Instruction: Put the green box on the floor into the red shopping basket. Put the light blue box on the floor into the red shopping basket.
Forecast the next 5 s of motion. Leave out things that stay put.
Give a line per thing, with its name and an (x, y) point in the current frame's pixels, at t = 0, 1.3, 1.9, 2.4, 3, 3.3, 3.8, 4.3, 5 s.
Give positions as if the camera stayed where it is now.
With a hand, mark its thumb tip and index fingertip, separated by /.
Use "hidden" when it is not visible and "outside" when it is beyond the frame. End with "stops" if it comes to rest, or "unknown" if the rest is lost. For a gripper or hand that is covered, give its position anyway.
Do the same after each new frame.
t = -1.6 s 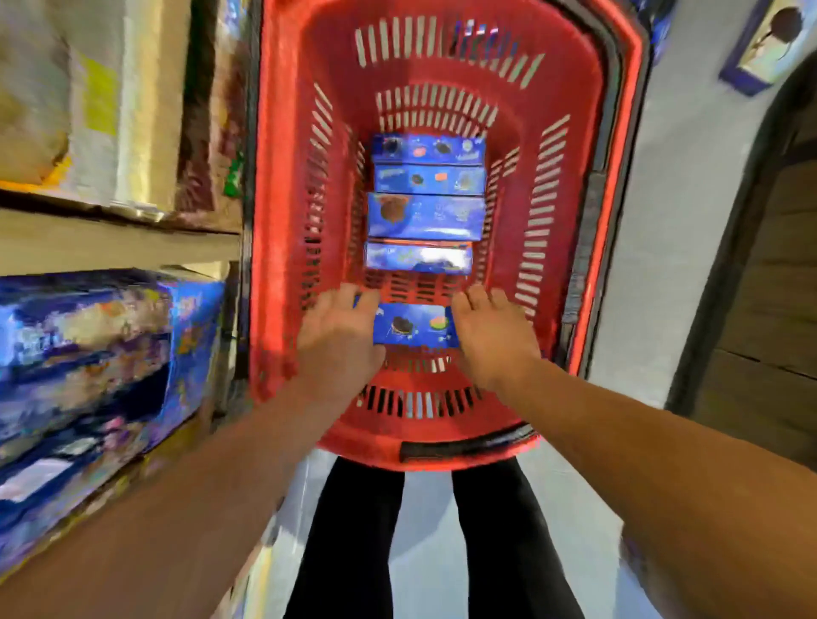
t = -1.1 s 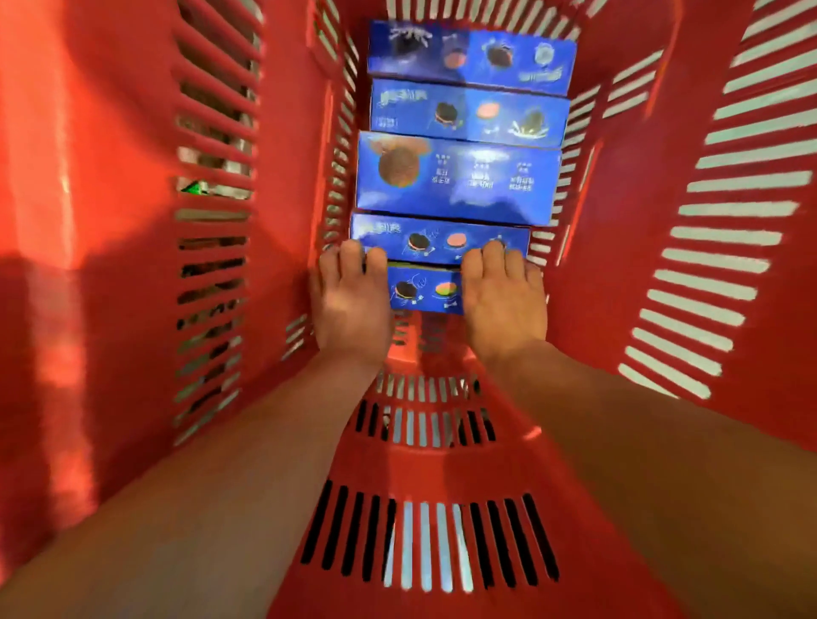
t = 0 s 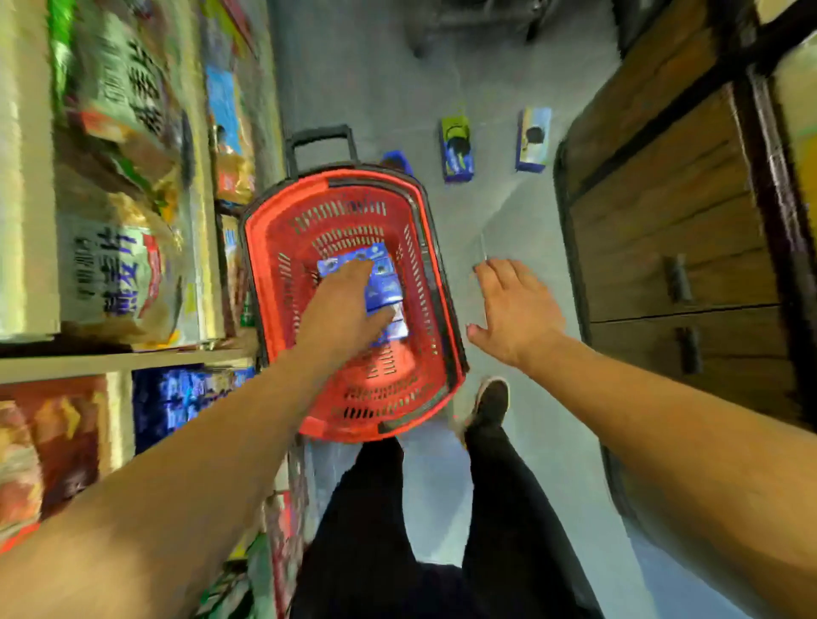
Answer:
light blue Oreo box: (534, 138) (534, 138) (534, 138) (534, 138) (535, 137) (519, 129) (514, 129) (502, 82) outside
left hand: (386, 313)/(361, 272) outside outside (526, 72)/(514, 55) (516, 120)/(519, 98) (501, 129)/(511, 94) (497, 136)/(510, 100) (484, 93)/(483, 56) outside
right hand: (464, 324)/(478, 262) outside outside (550, 82)/(561, 73) (524, 128)/(551, 122) (513, 140)/(529, 107) (523, 148)/(530, 112) (518, 101)/(515, 56) (537, 1)/outside

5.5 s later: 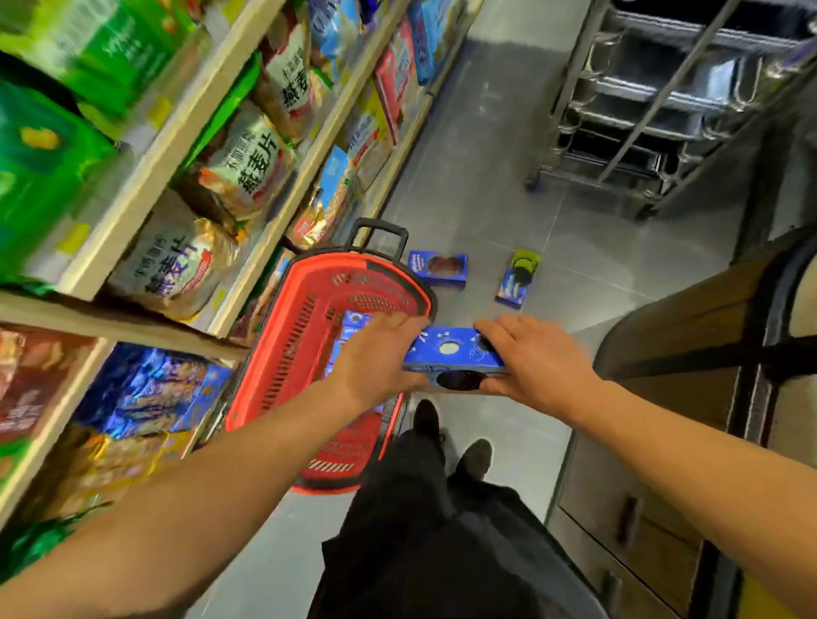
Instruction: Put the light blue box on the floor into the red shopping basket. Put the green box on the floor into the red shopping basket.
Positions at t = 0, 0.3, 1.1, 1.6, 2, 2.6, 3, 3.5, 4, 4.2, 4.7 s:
light blue Oreo box: (452, 357) (373, 404) (306, 422) (335, 415) (344, 412) stops
left hand: (427, 384)/(424, 326) (353, 429)/(350, 368) (278, 428)/(293, 405) (316, 410)/(324, 401) (324, 411)/(331, 396) (293, 408)/(300, 375) (246, 430)/(262, 365) (377, 473)/(372, 390) (508, 368)/(495, 288) (522, 293)/(508, 230) (541, 235)/(523, 196)
right hand: (479, 386)/(479, 326) (403, 447)/(407, 384) (323, 438)/(324, 408) (354, 422)/(351, 405) (362, 417)/(360, 399) (317, 430)/(340, 394) (296, 452)/(332, 398) (470, 509)/(507, 434) (594, 419)/(634, 337) (608, 336)/(640, 261) (594, 249)/(604, 205)

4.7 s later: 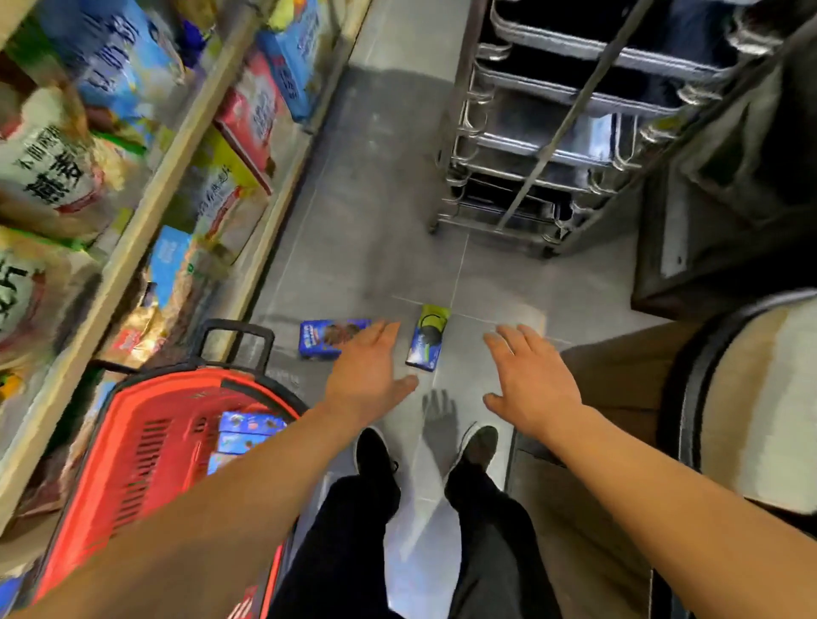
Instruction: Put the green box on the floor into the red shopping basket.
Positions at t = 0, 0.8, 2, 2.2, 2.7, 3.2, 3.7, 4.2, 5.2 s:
green and blue Oreo box: (428, 337) (430, 334) (426, 348) (429, 360) (420, 499) outside outside outside (206, 584)
left hand: (415, 376)/(391, 319) (439, 353)/(415, 324) (412, 371)/(414, 324) (415, 389)/(412, 328) (407, 517)/(381, 454) outside outside outside (168, 588)/(187, 564)
right hand: (481, 390)/(488, 327) (450, 341)/(441, 312) (452, 371)/(445, 326) (462, 387)/(457, 327) (494, 528)/(470, 426) outside outside outside (230, 598)/(230, 562)

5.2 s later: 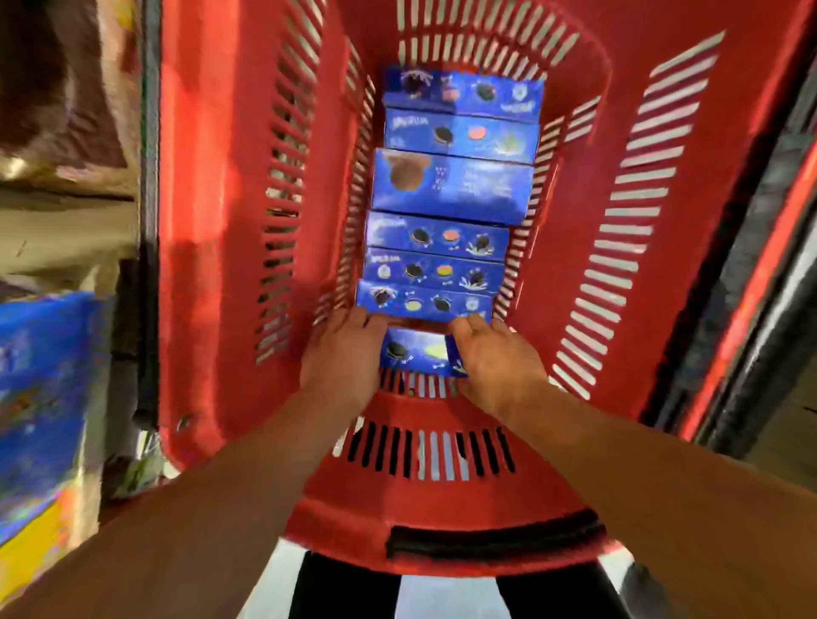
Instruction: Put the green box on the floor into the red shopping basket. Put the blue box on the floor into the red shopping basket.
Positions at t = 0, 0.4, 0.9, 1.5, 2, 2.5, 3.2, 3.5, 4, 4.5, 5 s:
green and blue Oreo box: (420, 352) (424, 348) (423, 341) (446, 341) stops
left hand: (365, 353)/(382, 322) (367, 351)/(386, 318) (376, 343)/(378, 310) outside/(650, 460) unknown

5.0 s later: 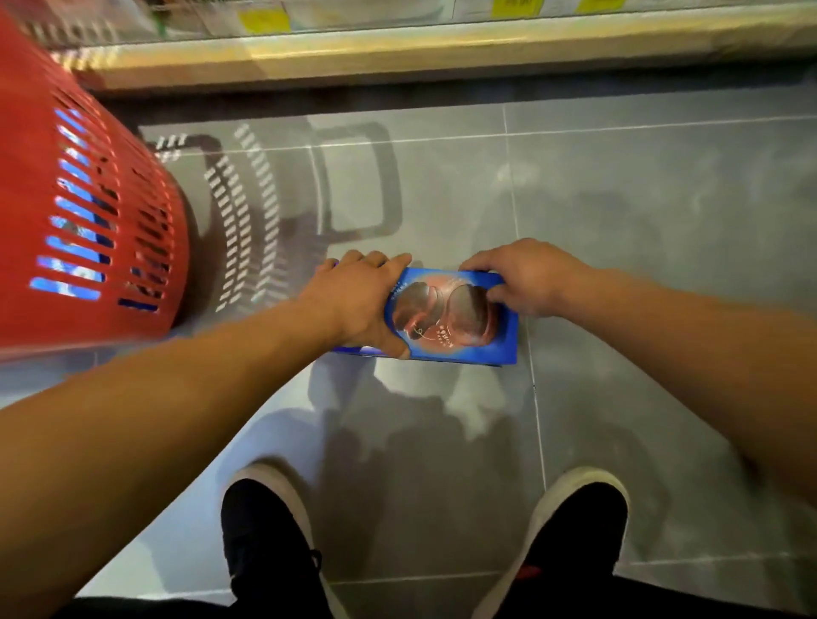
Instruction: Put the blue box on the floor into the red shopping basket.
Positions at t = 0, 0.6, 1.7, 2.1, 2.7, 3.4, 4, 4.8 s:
blue chocolate Oreo box: (424, 315) (456, 278) hidden hidden hidden hidden hidden outside
left hand: (405, 356)/(406, 255) (415, 319)/(406, 227) unknown
right hand: (486, 298)/(461, 270) (502, 326)/(505, 247) unknown

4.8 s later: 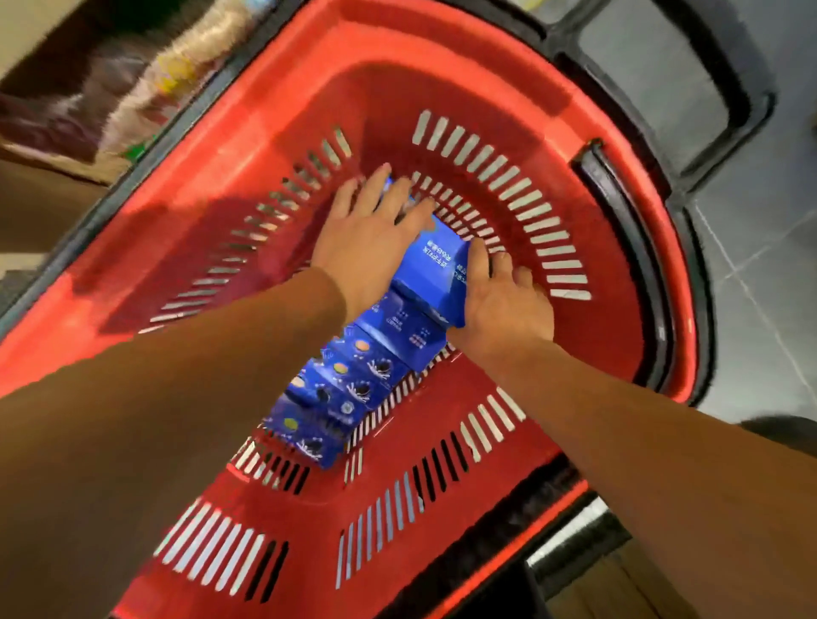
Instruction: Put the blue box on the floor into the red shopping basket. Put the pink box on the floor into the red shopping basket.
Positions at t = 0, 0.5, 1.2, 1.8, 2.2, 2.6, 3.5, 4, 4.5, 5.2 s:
left hand: (379, 264)/(422, 195) (375, 299)/(371, 219) unknown
right hand: (444, 327)/(477, 237) (448, 373)/(473, 273) unknown

